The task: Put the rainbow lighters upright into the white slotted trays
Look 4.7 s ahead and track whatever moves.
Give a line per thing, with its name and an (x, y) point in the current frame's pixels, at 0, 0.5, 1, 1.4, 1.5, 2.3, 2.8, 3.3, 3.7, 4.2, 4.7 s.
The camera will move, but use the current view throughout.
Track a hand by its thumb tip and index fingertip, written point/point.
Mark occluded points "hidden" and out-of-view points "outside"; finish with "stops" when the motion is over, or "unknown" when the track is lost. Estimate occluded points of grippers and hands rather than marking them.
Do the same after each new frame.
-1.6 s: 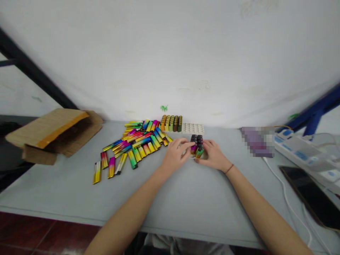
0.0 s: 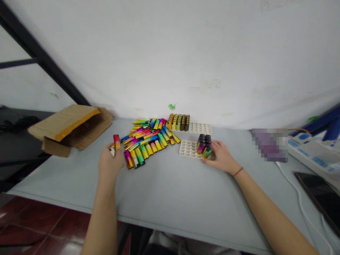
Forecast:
silver and gold lighter: hidden (151, 130) (166, 132) (173, 139) (173, 139) (167, 140) (170, 137) (192, 151) (194, 150) (200, 149) (201, 151)

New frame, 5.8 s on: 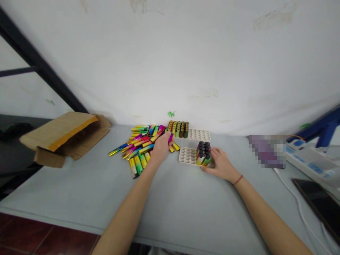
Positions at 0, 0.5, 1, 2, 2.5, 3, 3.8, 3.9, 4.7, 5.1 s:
red and gold lighter: (156, 137) (156, 137) (156, 137) (156, 137) (156, 137) (156, 137) (160, 131) (161, 130) (177, 147) (176, 149)
magenta and gold lighter: hidden (167, 146) (168, 147) (184, 150) (193, 145) stops

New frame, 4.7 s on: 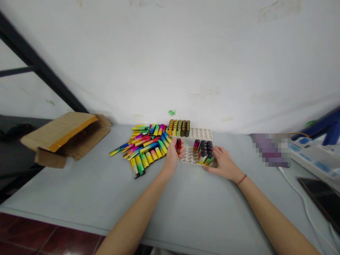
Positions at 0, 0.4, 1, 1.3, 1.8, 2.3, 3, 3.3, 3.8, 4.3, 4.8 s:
red and gold lighter: (178, 146) (177, 148) (176, 148) (176, 148) (183, 147) (192, 149) (196, 151) stops
blue and gold lighter: (150, 142) (150, 142) (150, 142) (150, 142) (150, 142) (150, 142) (150, 142) (150, 142) (150, 142) (153, 145) (156, 134)
left hand: (177, 135)/(181, 144) (175, 138)/(178, 152) (172, 139)/(178, 151) (173, 139)/(177, 150) (186, 142)/(185, 140) (193, 148)/(196, 144) (195, 149)/(196, 145) (192, 150)/(197, 143) (181, 144)/(183, 138) (155, 147)/(153, 144) (160, 136)/(158, 137)

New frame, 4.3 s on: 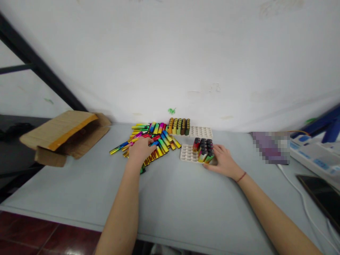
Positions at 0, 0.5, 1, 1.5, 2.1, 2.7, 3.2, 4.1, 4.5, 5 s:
blue and gold lighter: (152, 143) (156, 133) (171, 139) (172, 144) (176, 144) (176, 145) (175, 145) (192, 149) (196, 150) (196, 150)
left hand: (155, 145)/(153, 142) (160, 135)/(158, 136) (172, 132)/(175, 138) (170, 135)/(173, 146) (174, 135)/(179, 147) (174, 136)/(177, 148) (172, 137)/(178, 147) (194, 149)/(197, 146) (194, 150)/(196, 145) (185, 145)/(188, 140)

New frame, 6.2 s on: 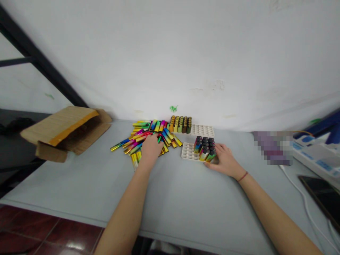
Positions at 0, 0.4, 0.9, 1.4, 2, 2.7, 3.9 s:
green and gold lighter: (159, 140) (157, 129) (165, 130) (171, 138) (171, 140) (170, 140) (194, 150)
left hand: (160, 141)/(159, 136) (159, 132)/(159, 126) (168, 127)/(169, 128) (164, 124)/(173, 135) (168, 132)/(172, 143) (168, 132)/(172, 142) (197, 150)/(199, 147)

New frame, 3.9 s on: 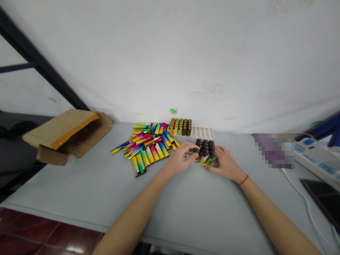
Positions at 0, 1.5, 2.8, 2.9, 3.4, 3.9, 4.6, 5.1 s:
crimson and gold lighter: hidden (142, 134) (150, 133) (157, 133) (182, 146) (179, 148) (175, 146) (174, 145)
left hand: (198, 153)/(199, 150) (145, 133)/(147, 130) (156, 133)/(155, 135) (161, 133)/(160, 133) (182, 136)/(186, 148) (179, 138)/(180, 152) (173, 137)/(176, 149) (172, 138)/(175, 147)

